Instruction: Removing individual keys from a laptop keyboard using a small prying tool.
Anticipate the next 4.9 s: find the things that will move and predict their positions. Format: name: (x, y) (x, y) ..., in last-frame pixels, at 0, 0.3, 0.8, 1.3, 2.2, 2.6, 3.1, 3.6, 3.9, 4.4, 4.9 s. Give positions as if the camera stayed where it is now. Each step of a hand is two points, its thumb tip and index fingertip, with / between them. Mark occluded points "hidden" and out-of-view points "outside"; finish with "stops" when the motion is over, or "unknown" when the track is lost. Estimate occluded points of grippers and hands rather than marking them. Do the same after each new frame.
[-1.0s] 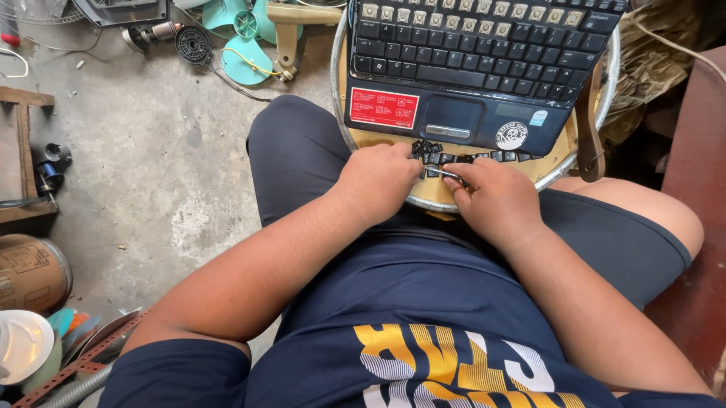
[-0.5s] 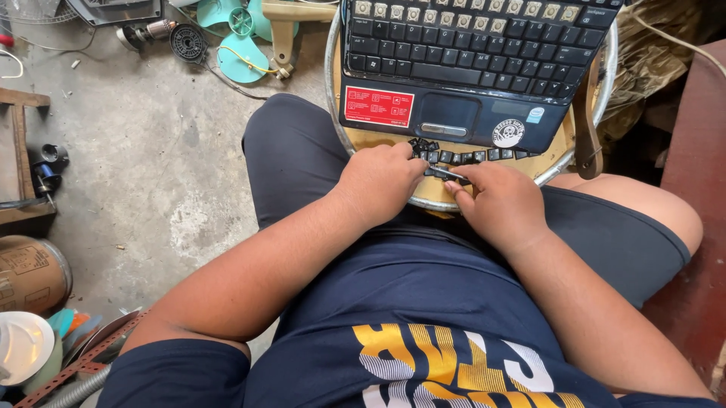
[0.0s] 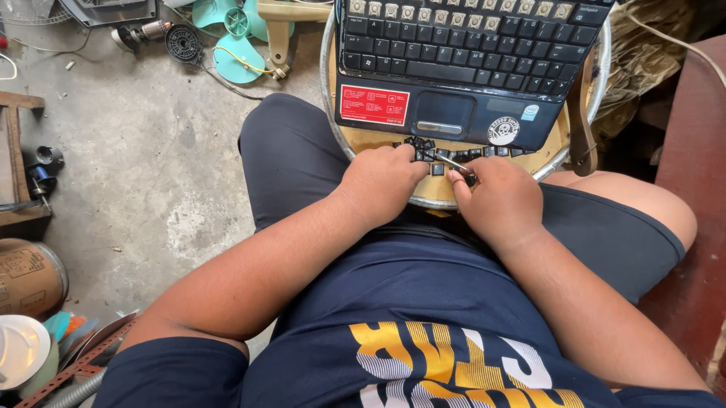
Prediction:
small metal prying tool: (454, 165) (455, 165) (458, 164) (461, 174) (460, 165) (446, 171) (454, 166) (456, 165) (468, 164) (478, 160) (494, 161)
left hand: (412, 176)/(411, 173) (419, 176)/(417, 171) (429, 170)/(420, 169) (422, 105)/(438, 46) (424, 96)/(426, 28) stops
right hand: (455, 179)/(467, 171) (460, 179)/(465, 170) (463, 184)/(465, 163) (475, 183)/(468, 170) (475, 175)/(469, 161) (452, 176)/(449, 162) (460, 175)/(464, 158) (464, 175)/(465, 164) (476, 179)/(476, 164) (483, 175)/(484, 160) (495, 174)/(498, 161)

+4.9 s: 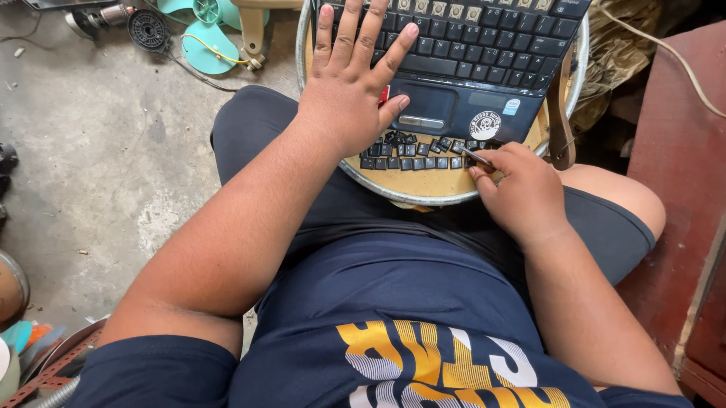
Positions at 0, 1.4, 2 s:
small metal prying tool: (478, 158) (498, 65) (510, 87)
left hand: (407, 92)/(408, 23) (476, 49)/(479, 36) (472, 36)/(479, 26)
right hand: (479, 171)/(481, 157) (525, 87)/(515, 68) (516, 109)/(515, 95)

